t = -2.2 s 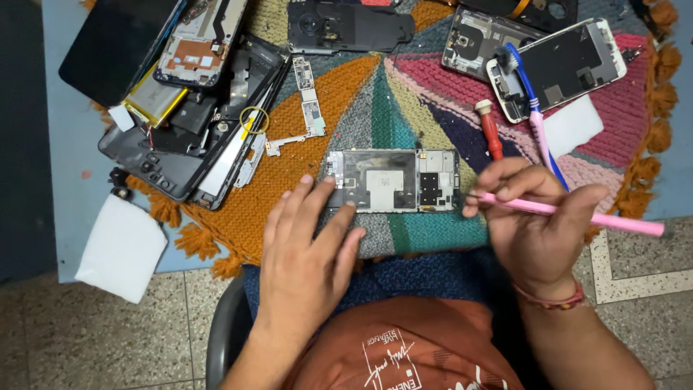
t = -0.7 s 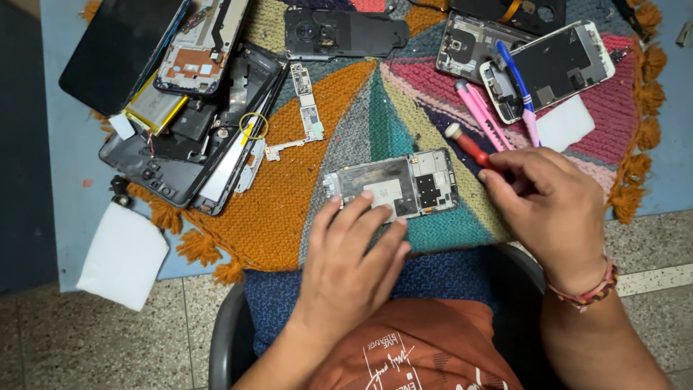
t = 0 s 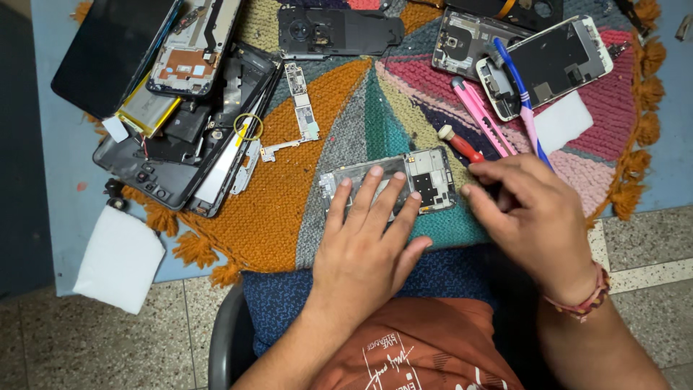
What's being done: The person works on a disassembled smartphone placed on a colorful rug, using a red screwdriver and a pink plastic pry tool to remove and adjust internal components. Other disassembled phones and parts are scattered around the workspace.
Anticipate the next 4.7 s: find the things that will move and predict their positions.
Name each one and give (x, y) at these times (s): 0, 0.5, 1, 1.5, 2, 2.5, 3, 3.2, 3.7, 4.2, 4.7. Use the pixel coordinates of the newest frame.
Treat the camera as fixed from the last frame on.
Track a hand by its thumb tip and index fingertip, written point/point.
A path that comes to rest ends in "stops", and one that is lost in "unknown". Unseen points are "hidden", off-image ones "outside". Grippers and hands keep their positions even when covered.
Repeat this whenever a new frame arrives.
red screwdriver with white cap: (471, 154) (471, 154) (472, 154) (482, 146) (482, 145) (482, 145) (481, 146) stops
right hand: (466, 190)/(474, 166) (452, 189)/(453, 169) (455, 190)/(458, 170) (482, 178)/(492, 155) (481, 178)/(490, 155) (479, 178)/(489, 155) (479, 178)/(489, 155) (478, 178)/(490, 156) (479, 176)/(488, 160) stops

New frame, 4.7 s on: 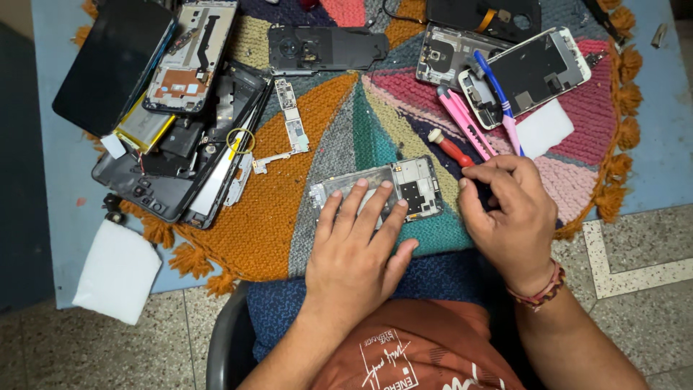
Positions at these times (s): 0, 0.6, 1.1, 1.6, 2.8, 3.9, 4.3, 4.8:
left hand: (412, 245)/(401, 205) (394, 245)/(389, 211) (408, 235)/(391, 165) (405, 237)/(392, 169) (407, 240)/(393, 168) (403, 235)/(385, 167) (402, 236)/(387, 180) (400, 235)/(387, 184)
right hand: (463, 181)/(471, 170) (460, 175)/(469, 152) stops

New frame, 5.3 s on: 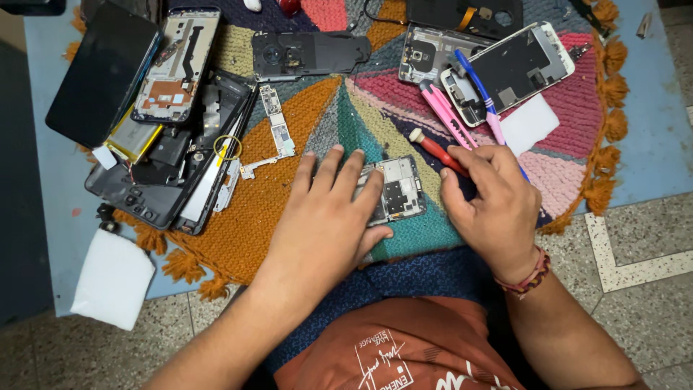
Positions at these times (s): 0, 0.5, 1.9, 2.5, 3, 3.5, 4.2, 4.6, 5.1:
red screwdriver with white cap: (443, 156) (440, 156) (532, 173) (426, 238) (416, 247) (393, 254) (394, 243) stops
left hand: (386, 234)/(375, 171) (334, 249)/(312, 200) (328, 236)/(310, 206) stops
right hand: (447, 172)/(455, 151) (445, 173)/(452, 151) (515, 184)/(544, 151) (417, 245)/(434, 241) (403, 251)/(413, 241) (381, 258)/(394, 248) (383, 249)/(397, 241) stops

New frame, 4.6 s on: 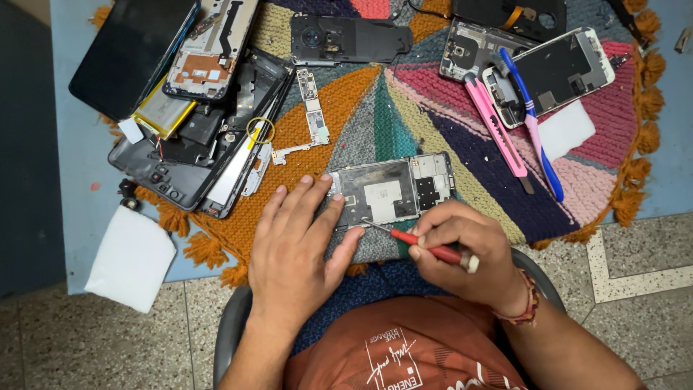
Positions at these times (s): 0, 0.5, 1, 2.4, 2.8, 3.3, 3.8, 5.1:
pink plastic cutter tool: (496, 126) (496, 126) (496, 126) (496, 126) (496, 126) (496, 126) (496, 126) (532, 119)
red screwdriver with white cap: (424, 245) (427, 245) (428, 240) (466, 241) (465, 241) (494, 238) (496, 183) (485, 183)
left hand: (357, 230)/(337, 199) (358, 231)/(336, 198) (357, 231)/(336, 199) (381, 240)/(371, 209) (382, 240)/(374, 221) (380, 239)/(361, 239) (386, 234)/(352, 228) (389, 232)/(354, 211)
right hand: (411, 249)/(425, 243) (414, 249)/(428, 241) (416, 243)/(429, 238) (436, 234)/(448, 232) (432, 233)/(446, 230) (461, 227)/(472, 220) (481, 194)/(496, 172) (527, 162)/(546, 144)

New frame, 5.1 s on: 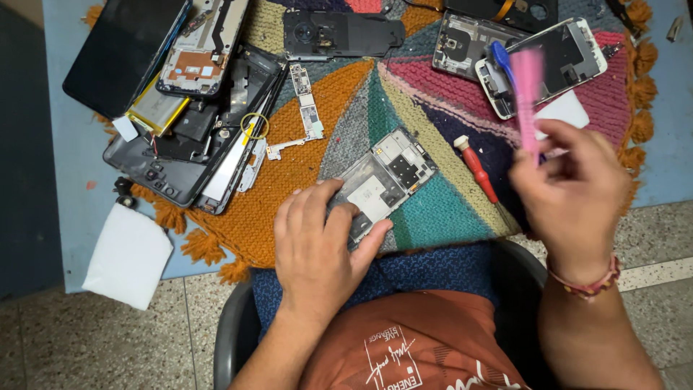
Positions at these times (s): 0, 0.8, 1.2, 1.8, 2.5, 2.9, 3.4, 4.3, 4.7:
pink plastic cutter tool: (527, 108) (445, 270) (438, 271) (431, 272) stops
right hand: (523, 152)/(541, 134) (401, 239)/(414, 236) (399, 242)/(409, 243) stops

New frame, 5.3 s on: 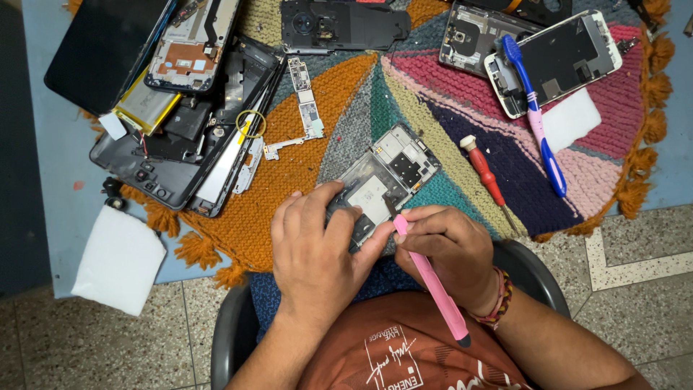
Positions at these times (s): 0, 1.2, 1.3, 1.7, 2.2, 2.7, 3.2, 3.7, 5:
pink plastic cutter tool: (432, 277) (452, 266) (442, 261) (430, 251) (427, 246) (430, 246) (428, 244) (427, 241) (420, 272)
left hand: (389, 224)/(353, 211) (388, 225)/(354, 212) (387, 224)/(354, 211) (383, 224)/(353, 210) (383, 224)/(351, 211) (384, 224)/(352, 209) (383, 224)/(351, 211) (384, 226)/(353, 210) (359, 247)/(320, 213)
right hand: (394, 243)/(406, 243) (402, 233)/(414, 228) (399, 229)/(407, 225) (391, 227)/(395, 219) (392, 227)/(391, 213) (392, 228)/(393, 215) (389, 226)/(390, 212) (389, 223)/(390, 210) (375, 255)/(379, 248)

